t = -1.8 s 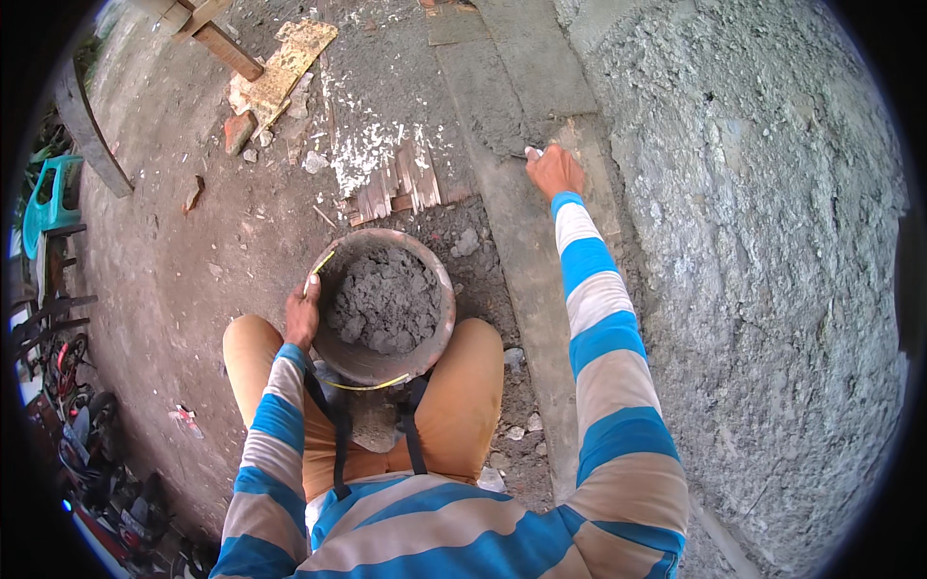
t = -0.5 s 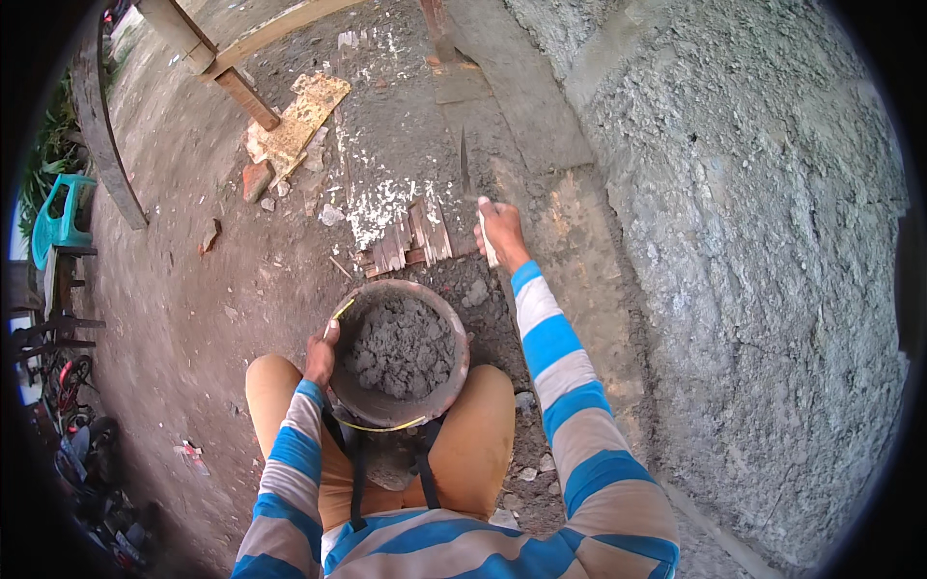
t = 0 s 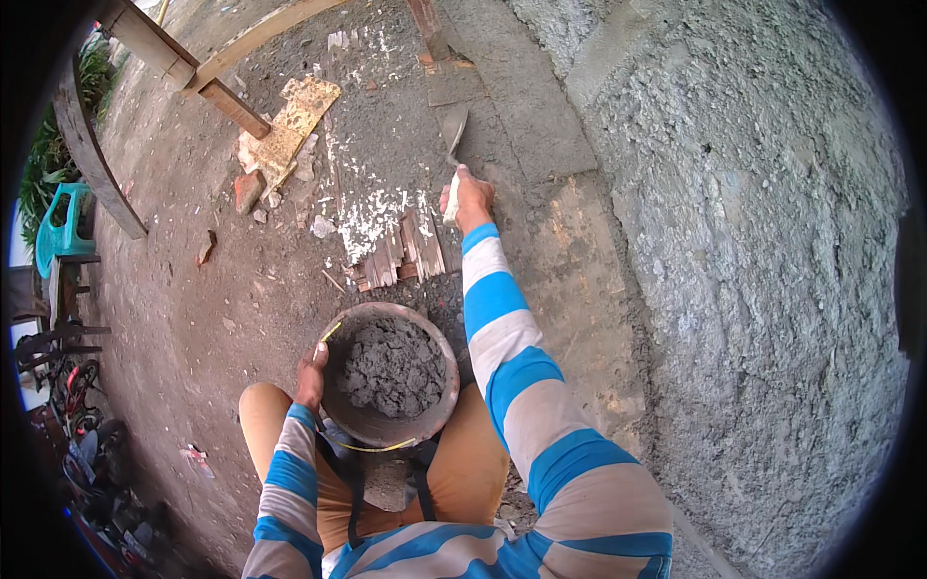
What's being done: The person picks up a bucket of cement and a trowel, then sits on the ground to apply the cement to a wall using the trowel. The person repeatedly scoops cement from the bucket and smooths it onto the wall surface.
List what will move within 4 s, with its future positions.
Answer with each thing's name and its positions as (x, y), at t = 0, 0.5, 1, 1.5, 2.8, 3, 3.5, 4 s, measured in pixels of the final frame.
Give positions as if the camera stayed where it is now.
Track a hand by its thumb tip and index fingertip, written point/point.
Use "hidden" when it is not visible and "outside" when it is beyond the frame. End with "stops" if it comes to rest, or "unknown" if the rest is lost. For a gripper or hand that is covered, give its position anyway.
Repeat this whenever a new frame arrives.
steel trowel with white handle: (453, 162) (471, 198) (488, 233) (468, 163) (489, 226) (479, 254) (463, 136) (488, 203)
right hand: (461, 163)/(452, 178) (480, 201)/(471, 216) (487, 231)/(476, 245) (472, 167)/(467, 180) (491, 234)/(481, 236) (483, 258)/(469, 266) (463, 136)/(460, 148) (489, 208)/(484, 221)

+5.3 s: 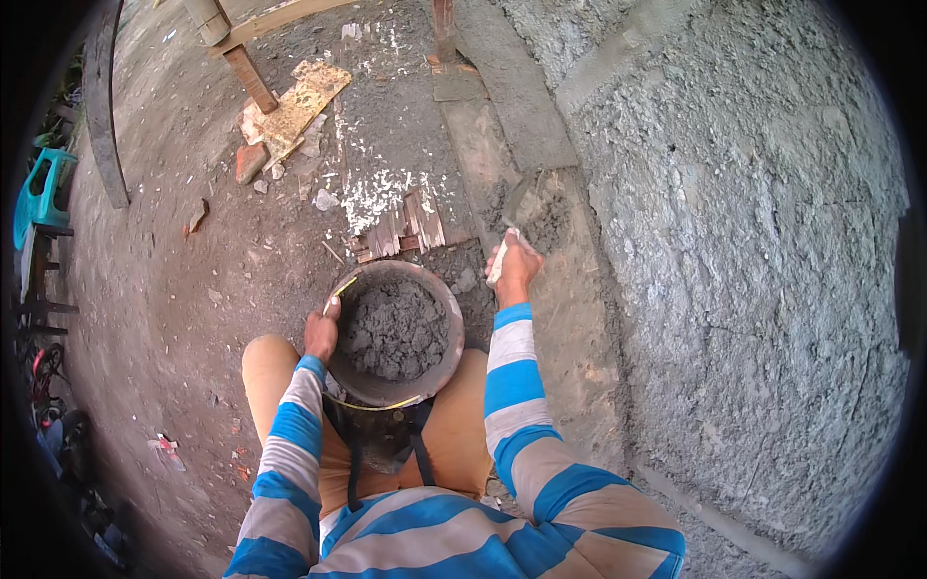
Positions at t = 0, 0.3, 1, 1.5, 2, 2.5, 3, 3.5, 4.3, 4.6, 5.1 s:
round cement bucket with yellow handle: (392, 333) (394, 334) (393, 330) (392, 331) (409, 319) (409, 317) (404, 315) (400, 315) stops
steel trowel with white handle: (508, 223) (499, 221) (534, 284) (543, 322) (561, 265) (519, 306) (535, 216) (559, 262) (504, 276) (551, 309) (581, 308)
left hand: (335, 299)/(329, 306) (336, 298)/(329, 308) (336, 293)/(326, 300) (333, 291)/(325, 310) (354, 267)/(338, 287) (357, 264)/(339, 286) (354, 261)/(334, 283) (351, 263)/(328, 286) stops
right hand: (511, 228)/(503, 235) (506, 227)/(496, 236) (539, 292)/(530, 302) (548, 328)/(555, 317) (564, 275)/(571, 269) (525, 327)/(531, 312) (537, 220)/(527, 227) (562, 268)/(549, 271) (510, 284)/(499, 291) (558, 318)/(548, 319) (583, 319)/(589, 316)

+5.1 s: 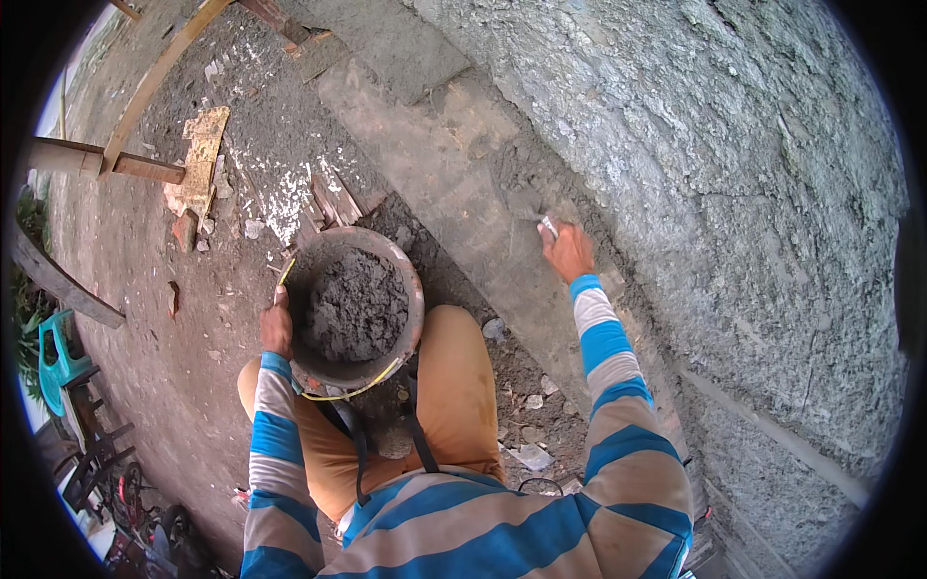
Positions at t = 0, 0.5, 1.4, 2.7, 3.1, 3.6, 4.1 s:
steel trowel with white handle: (537, 216) (549, 186) (488, 156) (569, 211) (454, 286) (433, 146) (444, 117)
left hand: (282, 286)/(280, 309) (282, 285)/(280, 306) (279, 281)/(285, 300) (282, 293)/(285, 314) (282, 302)/(282, 319) stops
right hand: (544, 228)/(553, 221) (551, 198)/(560, 186) (497, 164)/(484, 175) (572, 225)/(583, 215) (476, 308)/(483, 287) (439, 148)/(454, 147) (449, 117)/(466, 119)

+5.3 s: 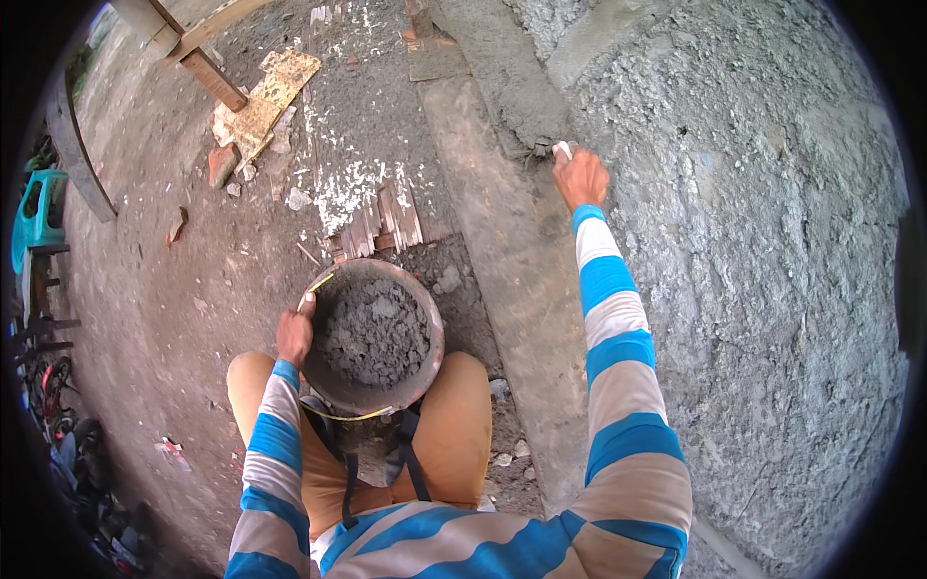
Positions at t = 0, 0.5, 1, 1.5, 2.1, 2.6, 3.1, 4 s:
round cement bucket with yellow handle: (371, 336) (368, 339) (352, 357) (356, 350) (367, 339) stops
steel trowel with white handle: (555, 145) (551, 232) (410, 367) (399, 385) (499, 192) (492, 172) (526, 139) (519, 139)
left hand: (308, 296)/(301, 303) (316, 290)/(310, 303) (313, 288)/(321, 295) (315, 287)/(319, 298) (300, 293)/(308, 302) stops
right hand: (561, 151)/(571, 154) (550, 248)/(565, 233) (422, 369)/(433, 352) (421, 400)/(431, 381) (503, 205)/(499, 221) (498, 181)/(479, 190) (536, 139)/(518, 147) (509, 138)/(506, 146)

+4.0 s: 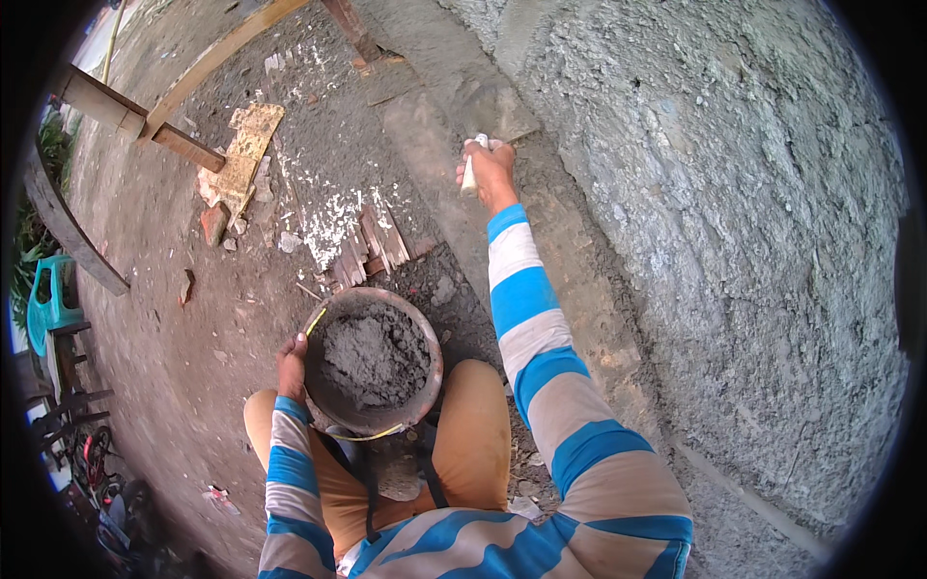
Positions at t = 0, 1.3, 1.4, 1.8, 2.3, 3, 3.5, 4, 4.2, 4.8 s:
round cement bucket with yellow handle: (371, 362) (368, 362) (367, 362) (366, 365) (410, 352) stops
steel trowel with white handle: (478, 136) (508, 188) (504, 187) (482, 167) (492, 162) (521, 289) (465, 201) (425, 165) (451, 159) (414, 141)
thin cement-coated plywood sheet: (461, 75) (461, 75) (461, 75) (461, 75) (461, 75) (442, 53) (446, 33) (436, 50) (466, 46) (437, 12)
left hand: (302, 335)/(310, 339) (297, 334)/(305, 339) (296, 333)/(302, 337) (290, 334)/(301, 338) (393, 185)/(396, 181) (456, 137)/(451, 143) (445, 77)/(450, 80) (440, 117)/(443, 117) (475, 116)/(474, 120) (438, 53)/(433, 51)
right hand: (467, 137)/(468, 146) (521, 195)/(496, 198) (515, 193)/(490, 196) (491, 173)/(472, 181) (491, 164)/(474, 183) (527, 300)/(518, 314) (461, 211)/(463, 216) (412, 158)/(412, 170) (435, 153)/(440, 160) (402, 142)/(406, 149)

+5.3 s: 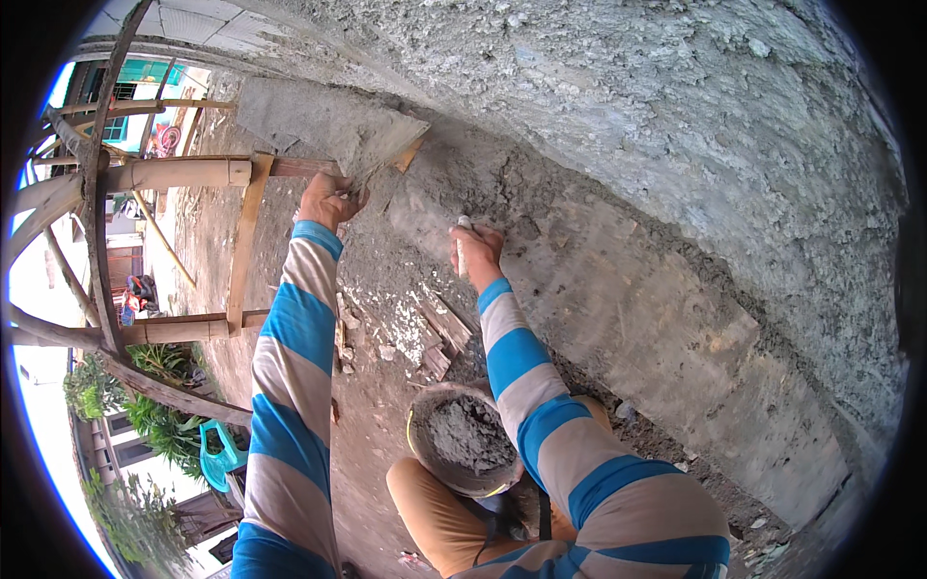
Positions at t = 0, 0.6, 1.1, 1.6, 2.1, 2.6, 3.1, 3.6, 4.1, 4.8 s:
steel trowel with white handle: (463, 220) (449, 269) (429, 194) (467, 206) (441, 179) (481, 230) (497, 246) (513, 279) (530, 326) (551, 235)
thin cement-coated plywood sheet: (336, 127) (338, 134) (345, 122) (337, 126) (347, 118) (341, 131) (361, 134) (392, 146) stops
left hand: (346, 180)/(344, 175) (358, 182)/(354, 177) (368, 184)/(366, 179) (354, 199)/(354, 196) (363, 193)/(364, 188) (363, 202)/(365, 196) (398, 203)/(397, 192) (439, 288)/(428, 271) (418, 447)/(413, 440) (431, 450)/(428, 444)
right hand: (452, 229)/(458, 235) (441, 283)/(443, 294) (426, 196)/(431, 206) (472, 205)/(468, 211) (437, 174)/(442, 186) (472, 234)/(469, 243) (493, 250)/(489, 262) (516, 286)/(517, 296) (536, 341)/(549, 331) (551, 242)/(566, 239)

